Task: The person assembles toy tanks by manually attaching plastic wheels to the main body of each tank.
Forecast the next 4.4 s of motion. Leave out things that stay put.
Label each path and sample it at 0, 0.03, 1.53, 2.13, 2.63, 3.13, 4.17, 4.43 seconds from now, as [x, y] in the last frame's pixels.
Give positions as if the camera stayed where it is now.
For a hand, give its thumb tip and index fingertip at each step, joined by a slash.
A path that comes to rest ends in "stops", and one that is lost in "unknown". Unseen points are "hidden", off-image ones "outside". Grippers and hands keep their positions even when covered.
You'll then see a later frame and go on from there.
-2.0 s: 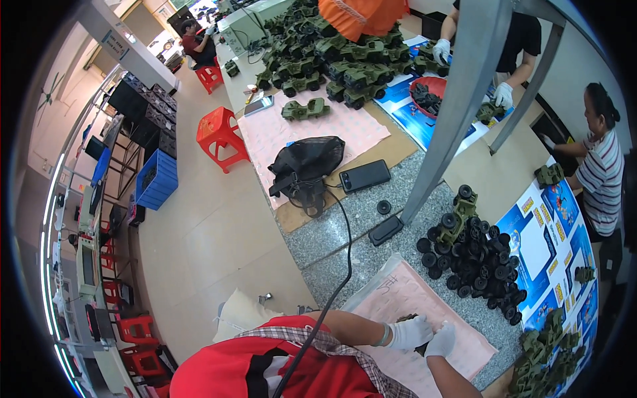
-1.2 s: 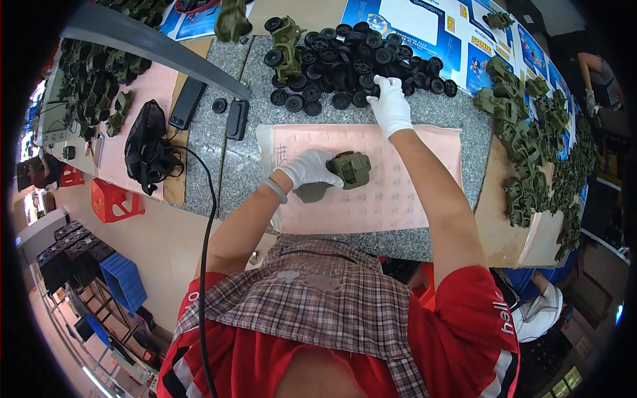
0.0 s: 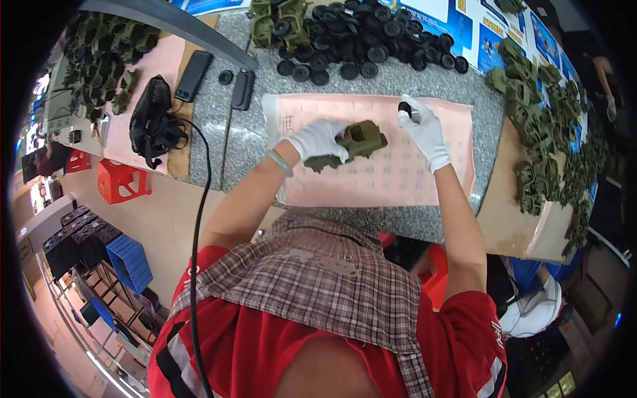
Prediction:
green toy vehicle body: [346, 145] [347, 143] [356, 137] [359, 142] [348, 151] [350, 147] [354, 144] [355, 155]
black plastic wheel: [405, 109] [406, 116] [372, 142] hidden hidden hidden hidden [351, 165]
right hand: [400, 111]/[408, 93] [400, 119]/[407, 101] [365, 143]/[379, 124] [378, 113]/[383, 100] [349, 133]/[343, 120] [350, 127]/[346, 111] [364, 114]/[364, 113] [367, 141]/[368, 146]

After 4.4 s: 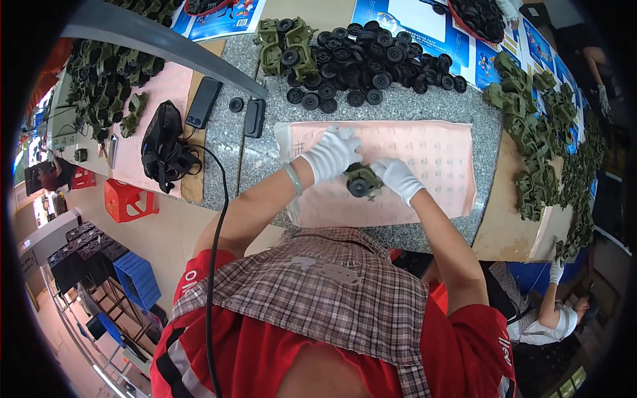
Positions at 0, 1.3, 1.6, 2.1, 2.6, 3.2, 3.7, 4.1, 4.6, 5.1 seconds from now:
green toy vehicle body: [361, 177] [375, 151] [376, 151] [378, 153] [379, 162] [385, 163] [378, 168] [378, 165] [378, 169] [363, 153]
black plastic wheel: hidden [398, 143] [386, 139] [385, 141] [391, 149] hidden hidden hidden hidden hidden
left hand: [349, 167]/[355, 157] [370, 173]/[361, 146] [369, 168]/[359, 151] [369, 170]/[359, 156] [363, 172]/[360, 159] [370, 171]/[369, 160] [370, 175]/[364, 162] [370, 172]/[363, 160] [370, 176]/[365, 163] [358, 160]/[356, 141]
right hand: [372, 163]/[373, 167] [398, 151]/[396, 128] [390, 147]/[378, 126] [383, 149]/[386, 132] [386, 156]/[397, 143] [375, 132]/[368, 124] [381, 130]/[376, 128] [377, 133]/[375, 134] [376, 137]/[373, 135] [358, 151]/[351, 119]

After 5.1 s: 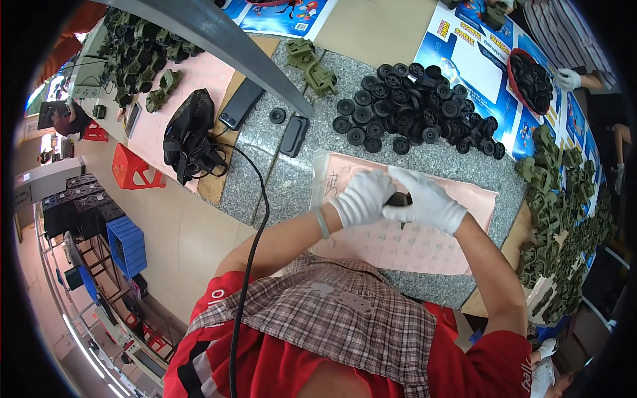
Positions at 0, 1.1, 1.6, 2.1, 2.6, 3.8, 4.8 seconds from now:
green toy vehicle body: [397, 204] [329, 54] [360, 167] [407, 204] stops
left hand: [390, 208]/[392, 189] [351, 83]/[318, 61] [353, 203]/[352, 175] [382, 224]/[396, 199] [383, 224]/[392, 191] [388, 212]/[390, 189] [388, 214]/[394, 194]
right hand: [394, 204]/[395, 170] [388, 135]/[385, 122] [382, 137]/[381, 127] [435, 208]/[441, 201] [421, 217]/[430, 199] [418, 216]/[427, 194] [434, 185]/[437, 173]

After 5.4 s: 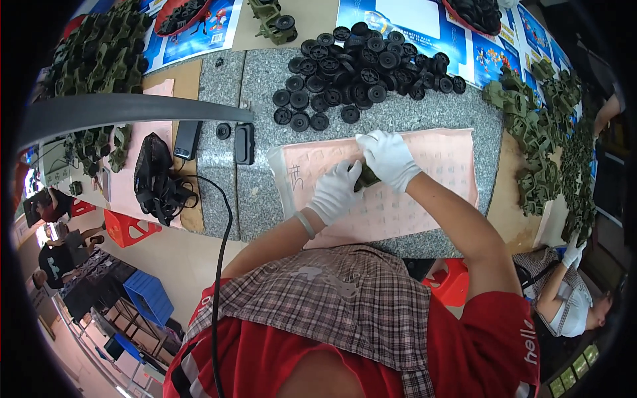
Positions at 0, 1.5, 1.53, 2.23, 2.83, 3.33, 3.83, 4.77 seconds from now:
green toy vehicle body: [365, 175] [358, 183] [360, 182] [356, 182] [364, 189] [380, 200] [376, 212] [366, 197]
black plastic wheel: hidden [401, 156] [401, 156] [397, 158] [390, 142] hidden hidden hidden
black plastic wheel: hidden [381, 173] [370, 183] [356, 187] [392, 196] [394, 194] [389, 192] hidden
left hand: [361, 187]/[359, 161] [349, 188]/[340, 168] [350, 188]/[341, 168] [349, 181]/[341, 167] [357, 209]/[338, 172] [361, 165]/[375, 165] [352, 182]/[364, 152] [351, 188]/[351, 169]
right hand: [366, 150]/[362, 136] [383, 179]/[380, 156] [368, 190]/[362, 168] [351, 193]/[354, 171] [403, 188]/[405, 170] [396, 199]/[393, 181] [393, 197]/[386, 175] [377, 162]/[373, 157]

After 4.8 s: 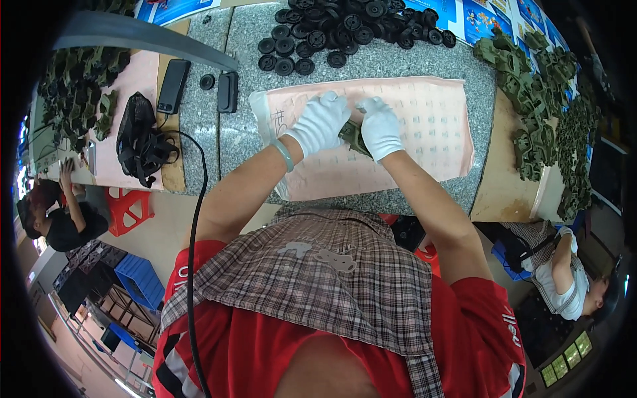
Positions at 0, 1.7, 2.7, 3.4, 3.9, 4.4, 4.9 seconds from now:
green toy vehicle body: [352, 134] [235, 0] outside stops
green toy vehicle body: hidden hidden [518, 120] [372, 120] [371, 127] [367, 141] [365, 138]
black plastic wheel: hidden hidden hidden hidden [409, 65] [413, 127] [414, 131]
left hand: [338, 138]/[337, 118] outside/[218, 1] [360, 110]/[366, 94] [366, 142]/[356, 104] [362, 146]/[356, 113] [353, 155]/[358, 125] [350, 148]/[345, 127]
right hand: [364, 111]/[360, 108] [426, 160]/[423, 157] [507, 125]/[534, 118] [451, 51]/[457, 35] [407, 64]/[415, 53] [415, 119]/[422, 108] [408, 134]/[414, 115]

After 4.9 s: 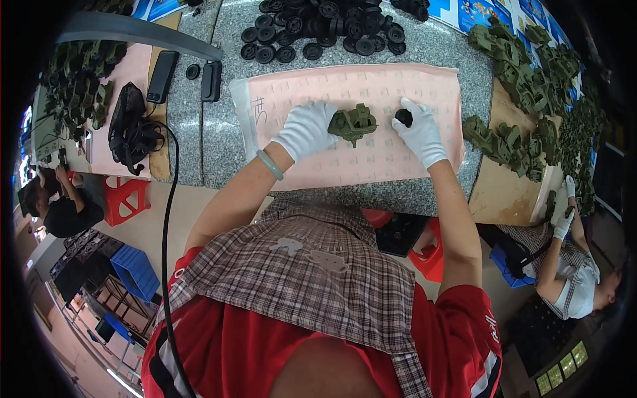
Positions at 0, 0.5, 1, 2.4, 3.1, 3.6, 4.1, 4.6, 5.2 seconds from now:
green toy vehicle body: [348, 124] [337, 117] [341, 115] [343, 127] [348, 127] [342, 134] [339, 131] [343, 129] [327, 124]
black plastic wheel: [403, 118] [393, 124] [389, 120] [361, 118] hidden hidden hidden [362, 121] [363, 128]
black plastic wheel: hidden hidden hidden hidden hidden hidden hidden [393, 39] [348, 89]
left hand: [332, 135]/[327, 112] [330, 130]/[330, 97] [329, 132]/[320, 102] [330, 133]/[330, 113] [328, 125]/[333, 113] [331, 136]/[329, 121] [332, 139]/[330, 119] [329, 136]/[330, 114] [312, 141]/[294, 97]
right hand: [397, 121]/[403, 102] [384, 130]/[394, 110] [381, 127]/[387, 105] [357, 127]/[362, 107] [344, 94]/[340, 91] [353, 103]/[351, 105] [344, 104]/[344, 102] [386, 39]/[400, 28] [343, 98]/[339, 73]

